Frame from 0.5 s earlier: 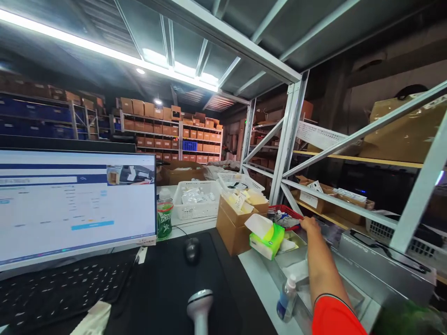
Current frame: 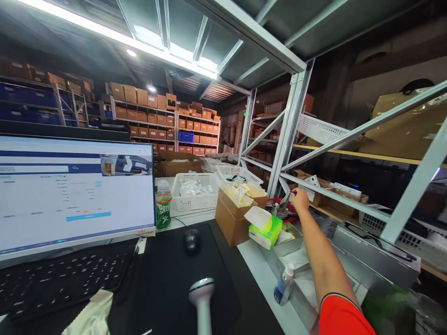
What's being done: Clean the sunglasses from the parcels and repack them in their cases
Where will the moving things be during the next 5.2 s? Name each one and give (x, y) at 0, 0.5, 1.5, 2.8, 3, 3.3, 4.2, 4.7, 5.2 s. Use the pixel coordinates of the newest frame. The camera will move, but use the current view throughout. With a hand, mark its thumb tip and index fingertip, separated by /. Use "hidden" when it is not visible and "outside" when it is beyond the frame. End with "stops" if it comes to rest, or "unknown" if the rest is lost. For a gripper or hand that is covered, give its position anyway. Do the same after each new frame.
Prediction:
dark sunglasses with blue arms: (283, 205) (221, 197) hidden hidden hidden hidden hidden hidden hidden
right hand: (289, 192)/(292, 191) (226, 183)/(229, 183) unknown

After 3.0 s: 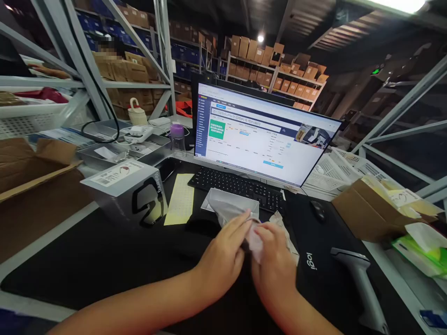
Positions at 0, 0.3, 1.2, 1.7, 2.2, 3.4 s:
gray drawstring pouch: (244, 223) (237, 256) (226, 241) (230, 233) (226, 235) (204, 268)
black zippered glasses case: (201, 236) (201, 236) (201, 236) (201, 236) (201, 236) (202, 257)
left hand: (232, 244)/(254, 220) (227, 257)/(240, 231) (199, 265)/(210, 254) (207, 305)/(199, 314) (209, 274)/(219, 268) (190, 289)/(205, 282)
right hand: (259, 247)/(254, 227) (244, 293)/(241, 250) (246, 261)/(241, 244) (274, 217)/(271, 215) (226, 235)/(220, 208) (210, 274)/(205, 254)

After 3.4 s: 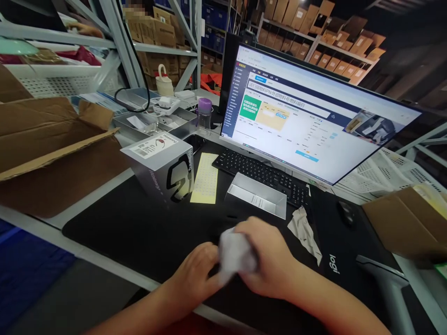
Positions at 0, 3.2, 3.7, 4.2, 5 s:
gray drawstring pouch: (235, 253) hidden hidden (232, 289) (292, 262)
black zippered glasses case: (225, 237) hidden hidden (253, 239) (253, 239)
small white packet: hidden hidden (158, 67) (246, 172) (257, 245)

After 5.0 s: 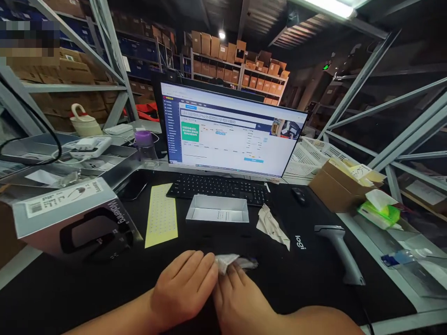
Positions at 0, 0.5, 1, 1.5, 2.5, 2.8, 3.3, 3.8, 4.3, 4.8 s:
gray drawstring pouch: (242, 263) (235, 245) (223, 242) (215, 253) (232, 248) hidden hidden hidden hidden hidden
black zippered glasses case: (227, 256) (227, 256) (227, 256) (227, 256) (231, 261) (232, 264) (229, 276) (191, 259) (194, 259) (213, 270)
left hand: (211, 270)/(217, 267) (209, 244)/(213, 248) (210, 280)/(216, 255) (191, 293)/(212, 277) (214, 271)/(224, 226) (210, 273)/(225, 241) (188, 289)/(216, 254) (188, 278)/(179, 227) (187, 300)/(187, 227) (181, 284)/(188, 231)
right hand: (210, 301)/(209, 272) (217, 295)/(209, 265) (234, 285)/(235, 247) (231, 300)/(219, 265) (267, 285)/(257, 273) (269, 260)/(256, 241) (257, 266)/(266, 287) (203, 246)/(203, 269) (211, 267)/(215, 290) (245, 198)/(243, 216)

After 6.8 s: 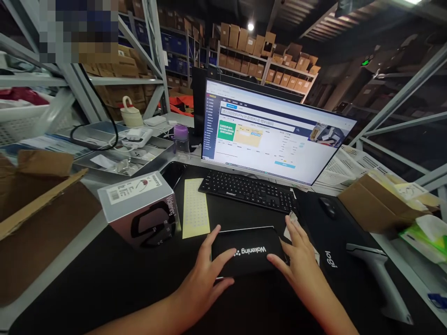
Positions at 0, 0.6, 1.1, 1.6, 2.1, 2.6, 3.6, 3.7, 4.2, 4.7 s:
black zippered glasses case: (248, 252) (237, 255) (246, 260) (301, 293) (275, 297) (287, 304) hidden hidden hidden hidden
silver inner box tray: (248, 254) (237, 256) (240, 257) (289, 287) (276, 299) (287, 306) hidden hidden hidden hidden
box sleeve with sunglasses print: (141, 211) (141, 211) (146, 207) (211, 249) (213, 267) (220, 277) (220, 268) (222, 269) (225, 267) (253, 253)
left hand: (223, 273)/(234, 251) (222, 271)/(227, 241) (133, 199)/(125, 168) (182, 230)/(190, 233) (186, 248)/(191, 239) (190, 255)/(193, 240) (197, 259)/(190, 223) (199, 260)/(192, 223) (205, 261)/(198, 220) (243, 277)/(240, 215)
right hand: (268, 250)/(270, 239) (240, 296)/(254, 272) (257, 285)/(266, 284) outside (271, 327)/(286, 314) (322, 317)/(304, 270) (247, 255)/(243, 259) (257, 255)/(249, 258) (258, 260)/(252, 262) (343, 291)/(338, 290)

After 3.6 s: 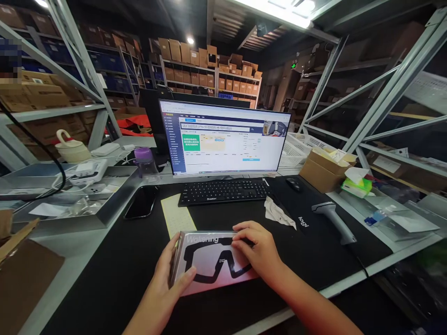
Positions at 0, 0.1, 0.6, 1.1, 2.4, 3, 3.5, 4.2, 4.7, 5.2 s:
box sleeve with sunglasses print: (217, 261) (218, 260) (221, 257) (241, 236) (259, 236) (236, 206) (240, 212) (241, 211) (246, 220) (241, 216)
gray barcode scanner: (334, 219) (334, 219) (334, 219) (334, 219) (334, 216) (311, 246) (311, 249) (336, 227) (346, 217) (346, 217)
left hand: (192, 257)/(178, 234) (194, 258)/(179, 233) (200, 256)/(185, 228) (234, 253)/(221, 209) (239, 229)/(239, 211) (225, 213)/(217, 194) (226, 214)/(224, 199) (225, 217)/(220, 199) (226, 218)/(226, 203) (225, 217)/(226, 202)
right hand: (235, 238)/(232, 243) (242, 234)/(236, 239) (244, 238)/(240, 241) (308, 236)/(307, 238) (322, 207)/(323, 209) (306, 266)/(293, 246) (301, 261)/(294, 244) unknown

